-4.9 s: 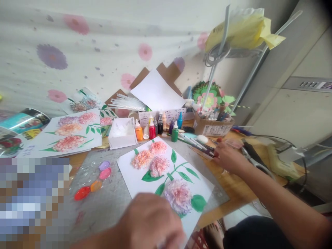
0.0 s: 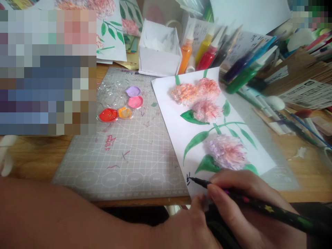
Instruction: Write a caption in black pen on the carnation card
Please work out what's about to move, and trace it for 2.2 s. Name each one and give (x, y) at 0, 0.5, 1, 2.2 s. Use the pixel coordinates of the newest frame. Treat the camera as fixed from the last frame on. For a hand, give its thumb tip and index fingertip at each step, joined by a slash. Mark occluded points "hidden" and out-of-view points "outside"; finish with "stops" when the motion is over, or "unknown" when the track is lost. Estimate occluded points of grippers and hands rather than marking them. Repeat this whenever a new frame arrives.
right hand: (213, 185)/(214, 191) (216, 184)/(218, 191) (217, 182)/(218, 189) (219, 184)/(221, 193)

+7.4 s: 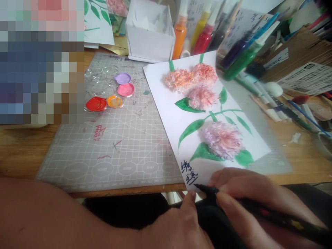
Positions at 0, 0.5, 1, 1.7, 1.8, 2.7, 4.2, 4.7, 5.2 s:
black patterned brush pen: (278, 217) (276, 216) (277, 218) (273, 229) (268, 237) (278, 226) (285, 227) hidden hidden
right hand: (226, 190)/(220, 195) (223, 192)/(218, 196) (225, 193)/(221, 197) (221, 199)/(215, 206) (221, 201)/(218, 212) (222, 197)/(217, 204) (230, 213)/(234, 219) unknown

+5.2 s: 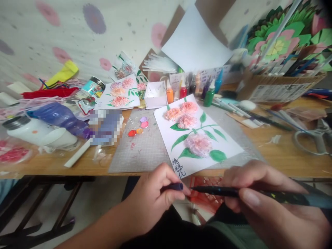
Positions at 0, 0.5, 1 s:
black patterned brush pen: (267, 196) (269, 227) (267, 196)
dark pen cap: (174, 187) (184, 210) (192, 185)
left hand: (181, 190)/(177, 188) (198, 222)/(187, 212) (185, 191)/(178, 188)
right hand: (243, 193)/(239, 194) (227, 223)/(231, 221) unknown

